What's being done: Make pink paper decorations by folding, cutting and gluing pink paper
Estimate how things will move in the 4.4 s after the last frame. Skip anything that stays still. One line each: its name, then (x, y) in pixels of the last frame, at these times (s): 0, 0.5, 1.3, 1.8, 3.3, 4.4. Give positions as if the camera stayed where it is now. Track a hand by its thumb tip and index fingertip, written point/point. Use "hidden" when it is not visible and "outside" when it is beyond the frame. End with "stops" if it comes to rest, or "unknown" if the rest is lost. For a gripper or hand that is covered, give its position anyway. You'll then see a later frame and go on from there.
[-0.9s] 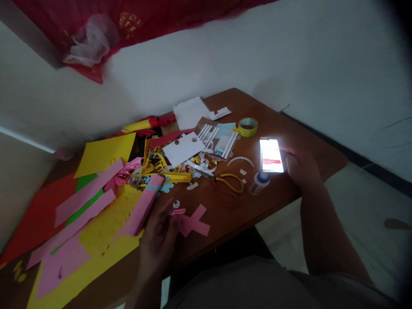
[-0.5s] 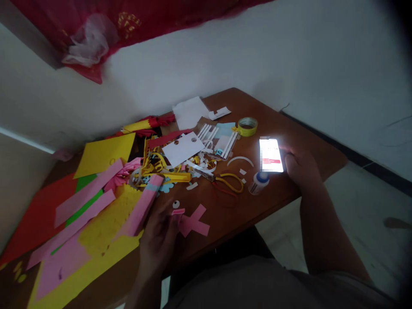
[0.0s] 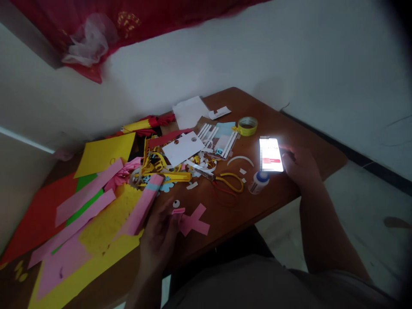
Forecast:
folded pink paper strip: (178, 211) (172, 213) (158, 202) (154, 203) (155, 204) (155, 200)
left hand: (178, 214)/(172, 203) (171, 215)/(166, 190) (159, 217)/(152, 194) (157, 216)/(153, 199) (147, 213)/(145, 211) (147, 212)/(144, 197)
right hand: (284, 155)/(278, 146) (248, 193)/(244, 177) (167, 195)/(176, 184) (165, 197)/(172, 186) (169, 195)/(177, 184) (172, 191)/(178, 182)

